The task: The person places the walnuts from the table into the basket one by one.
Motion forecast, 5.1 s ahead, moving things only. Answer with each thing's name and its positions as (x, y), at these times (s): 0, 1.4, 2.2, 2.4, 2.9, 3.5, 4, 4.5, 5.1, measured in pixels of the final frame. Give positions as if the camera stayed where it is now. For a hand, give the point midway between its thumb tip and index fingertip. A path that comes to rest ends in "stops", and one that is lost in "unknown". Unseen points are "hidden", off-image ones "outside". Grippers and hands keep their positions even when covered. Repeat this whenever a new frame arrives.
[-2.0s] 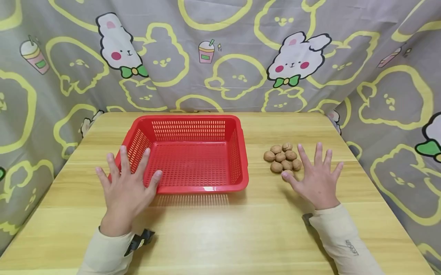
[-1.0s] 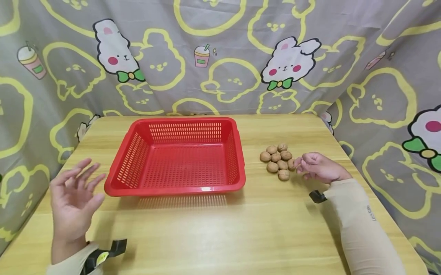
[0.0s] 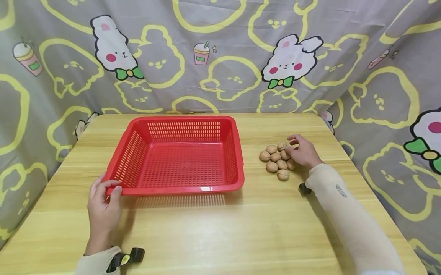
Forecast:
light brown walnut: (282, 147) (281, 147) (286, 139) (287, 136) (281, 129) (268, 125) (253, 124) (242, 122) (230, 119)
right hand: (288, 143) (282, 143) (285, 136) (286, 133) (279, 127) (265, 122) (249, 122) (238, 120) (226, 117)

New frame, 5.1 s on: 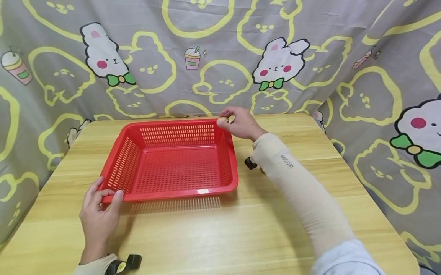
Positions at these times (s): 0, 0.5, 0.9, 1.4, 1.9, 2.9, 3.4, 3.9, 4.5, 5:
light brown walnut: (222, 121) (210, 123) (200, 125) (194, 136) (196, 147) (148, 152) stops
right hand: (219, 120) (206, 121) (196, 124) (189, 136) (191, 148) (187, 143) (192, 131) (213, 126) (248, 128) (263, 140)

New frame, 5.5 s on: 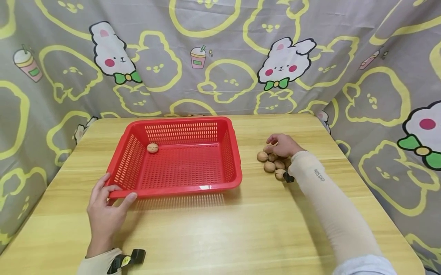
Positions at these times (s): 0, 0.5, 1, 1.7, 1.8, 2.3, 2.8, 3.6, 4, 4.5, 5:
light brown walnut: (268, 149) (268, 149) (269, 148) (266, 140) (265, 138) (262, 131) (259, 121) (246, 115) (235, 113) (221, 116) (207, 123)
right hand: (267, 147) (267, 149) (267, 147) (264, 139) (264, 137) (261, 128) (255, 119) (240, 113) (229, 113) (215, 117) (202, 124)

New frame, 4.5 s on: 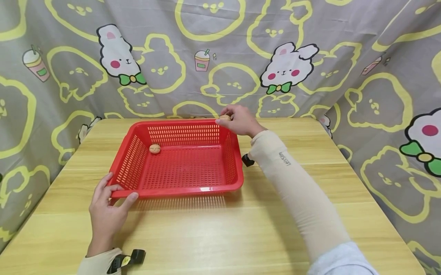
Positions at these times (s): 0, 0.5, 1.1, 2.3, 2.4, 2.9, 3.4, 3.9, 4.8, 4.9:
light brown walnut: (225, 118) (211, 125) (202, 134) (197, 143) (194, 150) (178, 178) stops
right hand: (218, 119) (205, 126) (196, 134) (192, 144) (192, 144) (193, 140) (202, 129) (226, 124) (261, 132) (264, 133)

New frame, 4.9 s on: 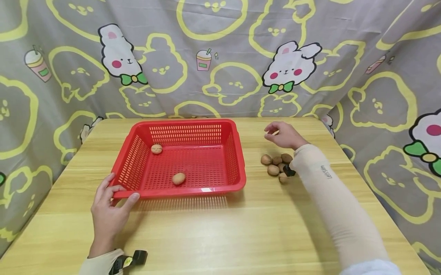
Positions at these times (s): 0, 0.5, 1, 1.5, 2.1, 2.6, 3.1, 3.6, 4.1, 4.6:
light brown walnut: (286, 158) (286, 158) (286, 158) (286, 157) (286, 156) (282, 150) (275, 142) (268, 138) (261, 134) (254, 130)
right hand: (266, 133) (273, 140) (280, 147) (284, 153) (283, 154) (279, 146) (272, 140) (264, 136) (257, 131) (250, 127)

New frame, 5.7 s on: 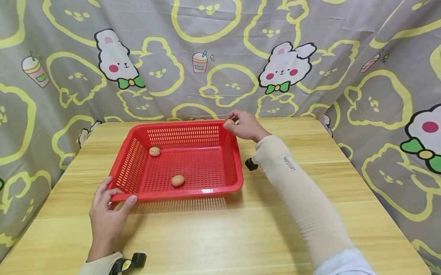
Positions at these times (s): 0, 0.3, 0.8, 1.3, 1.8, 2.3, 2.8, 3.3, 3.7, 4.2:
light brown walnut: (229, 125) (222, 126) (211, 130) (205, 136) (206, 145) (168, 151) stops
right hand: (225, 123) (218, 125) (206, 129) (200, 136) (200, 146) (199, 147) (199, 143) (203, 136) (214, 133) (230, 133)

